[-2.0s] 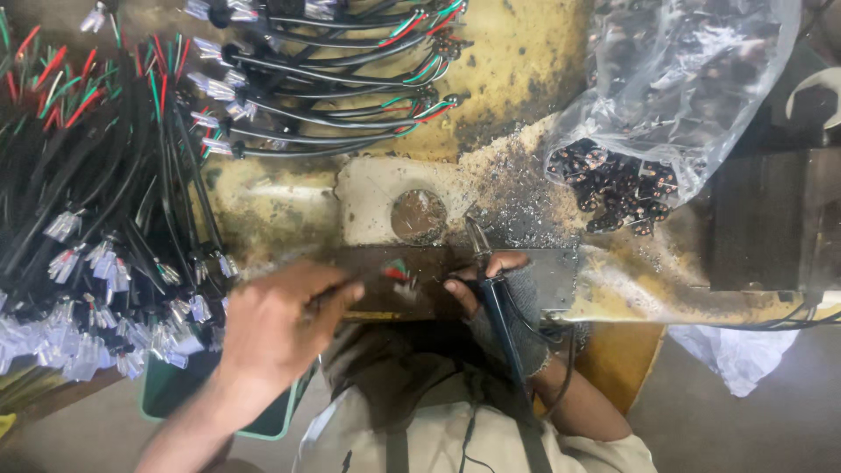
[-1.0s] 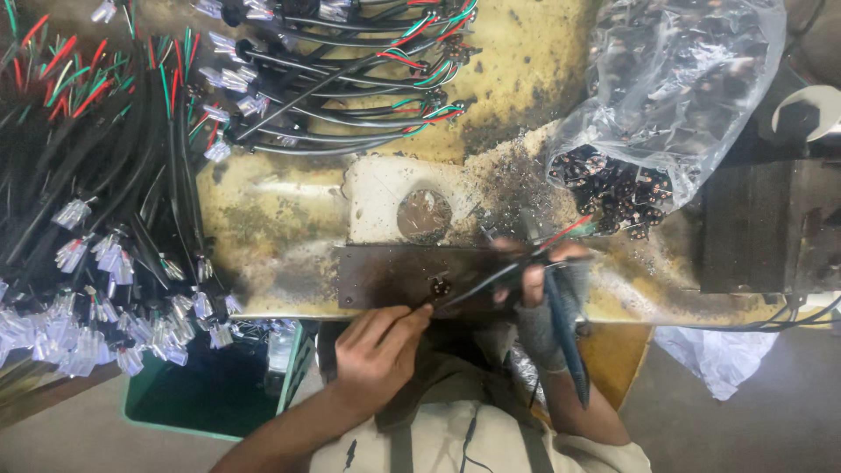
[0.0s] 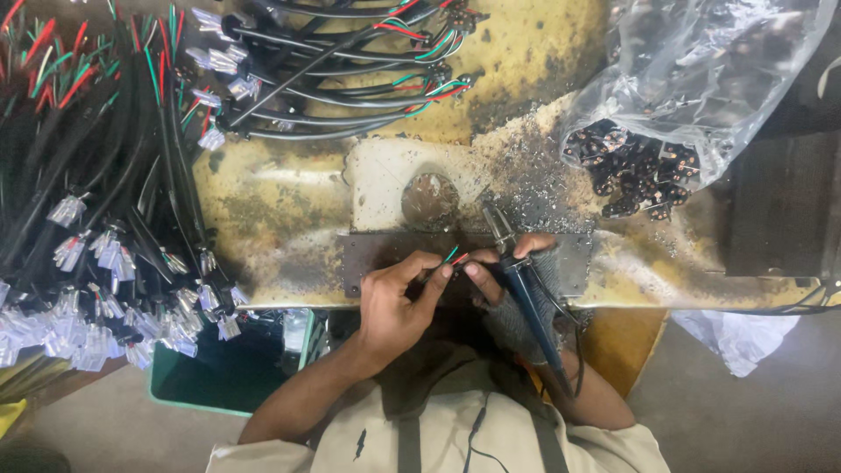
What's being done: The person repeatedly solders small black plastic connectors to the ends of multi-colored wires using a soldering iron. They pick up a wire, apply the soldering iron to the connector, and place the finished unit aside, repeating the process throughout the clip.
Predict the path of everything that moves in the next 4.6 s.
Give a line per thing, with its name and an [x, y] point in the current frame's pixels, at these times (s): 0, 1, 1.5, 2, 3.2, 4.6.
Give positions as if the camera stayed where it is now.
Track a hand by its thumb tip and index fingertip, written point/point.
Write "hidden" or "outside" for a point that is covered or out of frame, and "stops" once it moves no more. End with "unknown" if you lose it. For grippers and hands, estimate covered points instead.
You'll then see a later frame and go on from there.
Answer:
blue-handled soldering iron: [526, 296] [510, 324] [516, 313] [520, 307] [525, 369] [531, 358]
right hand: [471, 269]/[492, 263] [456, 302]/[468, 286] [462, 273]/[464, 275] [461, 274]/[472, 276] [504, 311]/[500, 313] [497, 320]/[506, 323]

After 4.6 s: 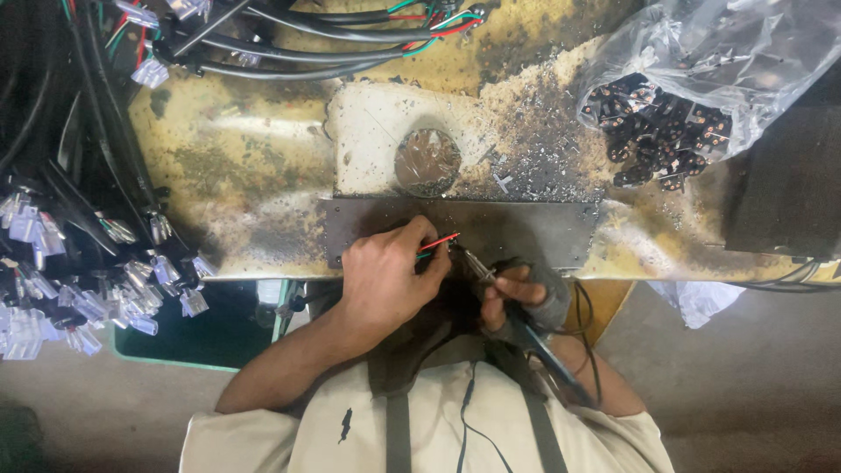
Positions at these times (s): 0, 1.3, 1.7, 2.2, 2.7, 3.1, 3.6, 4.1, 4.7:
blue-handled soldering iron: [523, 328] [531, 319] [508, 307] [502, 277] [513, 281] [514, 283] [505, 281] [499, 289] [483, 291]
black cable with colored wires: [418, 255] [417, 255] [417, 254] [417, 251] [409, 262] [406, 263] [387, 244] [393, 252] [394, 262]
small round black connector: [453, 246] [453, 246] [453, 246] hidden hidden hidden [431, 224] [444, 247] [434, 244]
left hand: [443, 246]/[426, 244] [443, 246]/[426, 242] [444, 245]/[428, 239] [444, 253]/[427, 236] [440, 259]/[437, 242] [431, 248]/[427, 241] [413, 217]/[406, 218] [422, 231]/[411, 240] [423, 260]/[419, 254]
right hand: [490, 289]/[499, 293] [498, 282]/[503, 288] [476, 288]/[479, 273] [458, 241]/[491, 236] [456, 248]/[496, 240] [455, 243]/[488, 238] [453, 240]/[458, 239] [444, 258]/[482, 242] [436, 269]/[455, 259]

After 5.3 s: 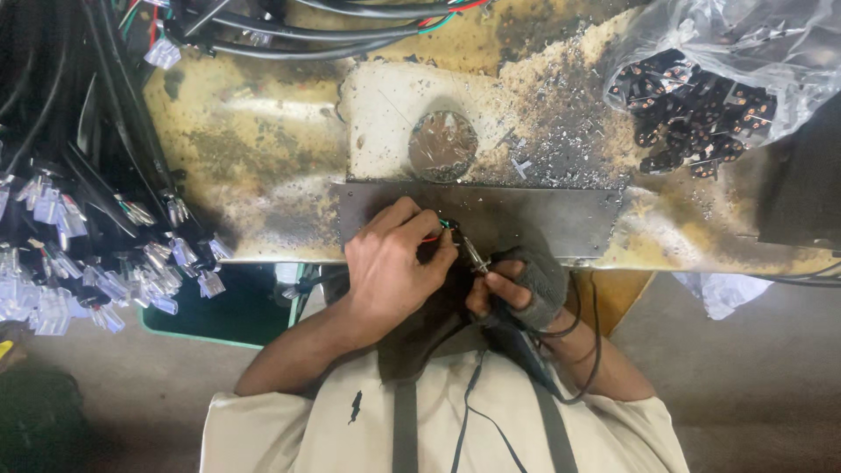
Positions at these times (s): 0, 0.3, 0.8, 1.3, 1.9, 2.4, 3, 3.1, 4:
blue-handled soldering iron: [513, 322] [521, 313] [543, 311] [545, 307] [540, 308] [664, 223] [614, 239] [619, 230] [551, 276]
right hand: [496, 273]/[509, 259] [504, 269]/[514, 264] [520, 264]/[534, 261] [501, 266]/[516, 258] [517, 261]/[523, 258] [654, 165]/[702, 156] [565, 181]/[643, 169] [570, 184]/[640, 175] [560, 213]/[548, 178]

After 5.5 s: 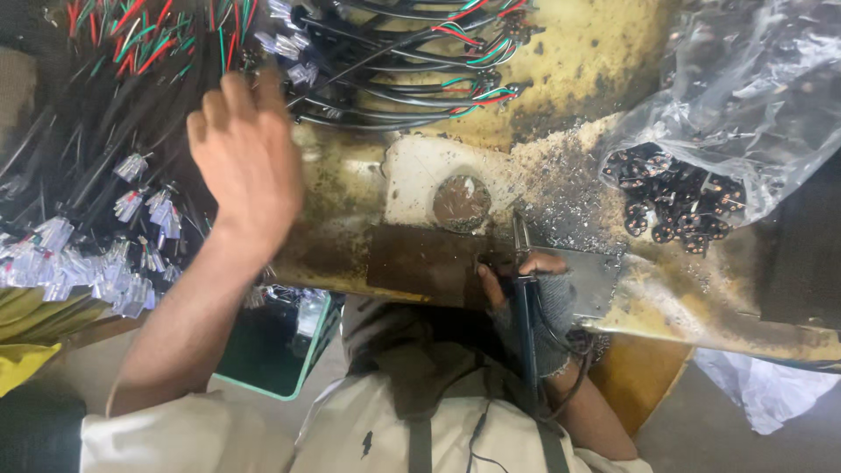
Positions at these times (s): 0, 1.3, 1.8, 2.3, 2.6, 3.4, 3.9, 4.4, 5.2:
blue-handled soldering iron: [527, 315] [532, 310] [533, 312] [541, 317] [527, 328] [531, 325] [529, 318] [529, 312] [511, 320]
black cable with colored wires: hidden hidden hidden [57, 350] [346, 314] [440, 293] [435, 297] [418, 254] [444, 291]
small round black connector: [484, 260] [483, 258] [484, 261] [486, 260] [486, 260] [486, 260] [486, 260] [449, 252] [472, 276]
right hand: [485, 262]/[526, 264] [493, 265]/[533, 267] [495, 263]/[533, 268] [513, 282]/[537, 274] [479, 303]/[516, 292] [483, 286]/[502, 279] [478, 286]/[490, 281] [490, 275]/[511, 257] [468, 298]/[502, 284]

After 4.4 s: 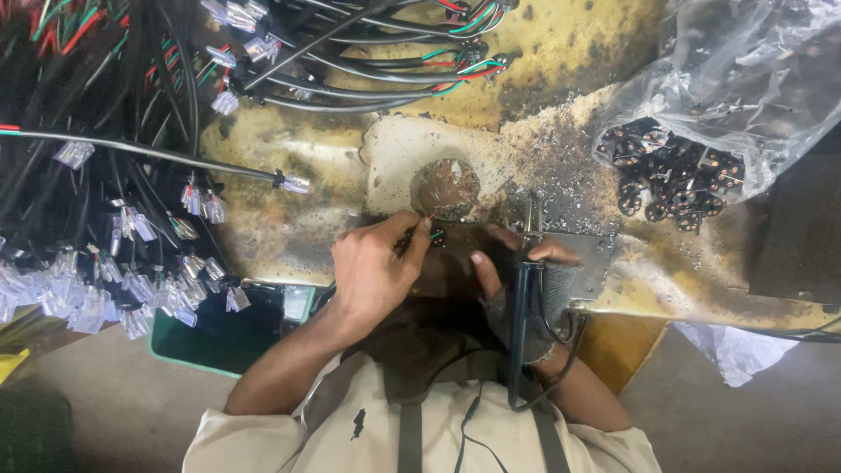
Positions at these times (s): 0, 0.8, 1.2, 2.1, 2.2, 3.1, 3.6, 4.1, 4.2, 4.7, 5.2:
blue-handled soldering iron: [522, 296] [503, 305] [511, 309] [539, 353] [521, 360] [539, 355] [555, 343] [539, 351] [549, 348] [555, 286] [519, 328]
black cable with colored wires: [405, 243] [434, 279] [435, 274] [435, 279] [434, 280] [435, 282] [435, 279] [434, 280] [434, 281] [435, 281] [418, 281]
small round black connector: [438, 238] [462, 261] [460, 263] [457, 267] [457, 268] [458, 270] [458, 269] [457, 268] [457, 269] [458, 270] [438, 271]
left hand: [426, 223]/[419, 224] [458, 275]/[454, 267] [448, 272]/[441, 269] [451, 276]/[436, 278] [451, 277]/[437, 276] [450, 278]/[438, 273] [450, 275]/[436, 272] [449, 277]/[437, 272] [449, 276]/[435, 273] [451, 275]/[436, 275] [433, 275]/[418, 279]
right hand: [480, 259]/[502, 241] [458, 283]/[493, 269] [471, 288]/[488, 269] [514, 304]/[520, 305] [496, 323]/[494, 339] [501, 323]/[512, 315] [513, 317]/[527, 307] [503, 310]/[515, 300] [503, 312]/[514, 301] [518, 244]/[555, 239] [490, 290]/[490, 281]

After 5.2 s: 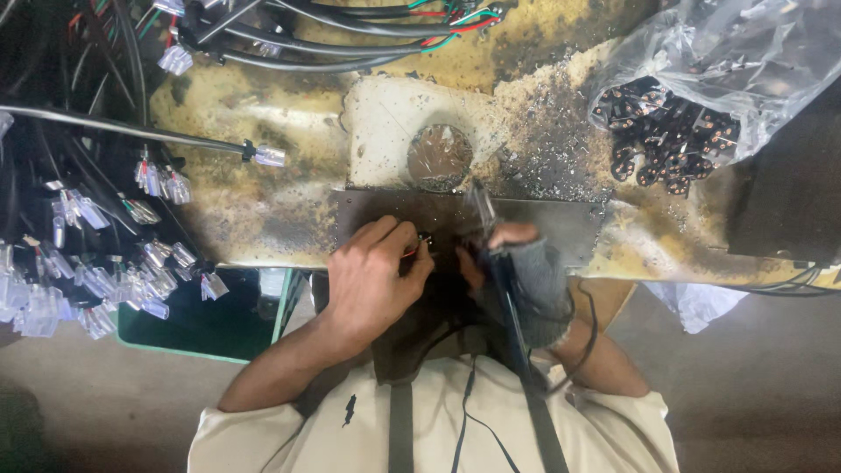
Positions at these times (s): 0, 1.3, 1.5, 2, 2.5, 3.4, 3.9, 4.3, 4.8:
blue-handled soldering iron: [509, 296] [513, 264] [528, 265] [515, 260] [524, 273] [532, 266] stops
black cable with colored wires: [407, 254] [401, 261] [367, 233] hidden hidden hidden hidden hidden hidden
black cable with colored wires: [99, 126] [99, 126] [99, 126] [49, 120] [121, 131] [421, 264] [403, 259] [428, 254] [420, 260]
small round black connector: [426, 242] [457, 234] [440, 230] hidden hidden hidden hidden hidden hidden
left hand: [423, 246]/[407, 251] [430, 251]/[400, 212] [359, 251]/[361, 240] [95, 169]/[99, 141] [162, 197]/[198, 166] [450, 253]/[447, 243] [434, 240]/[428, 230] [442, 249]/[437, 242] [443, 244]/[437, 249]
right hand: [478, 259]/[478, 250] [468, 233]/[505, 226] [473, 235]/[518, 212] [463, 230]/[489, 232] [478, 251]/[504, 230] [476, 243]/[509, 226] [465, 254]/[477, 245] [468, 245]/[480, 243] [468, 249]/[469, 246]

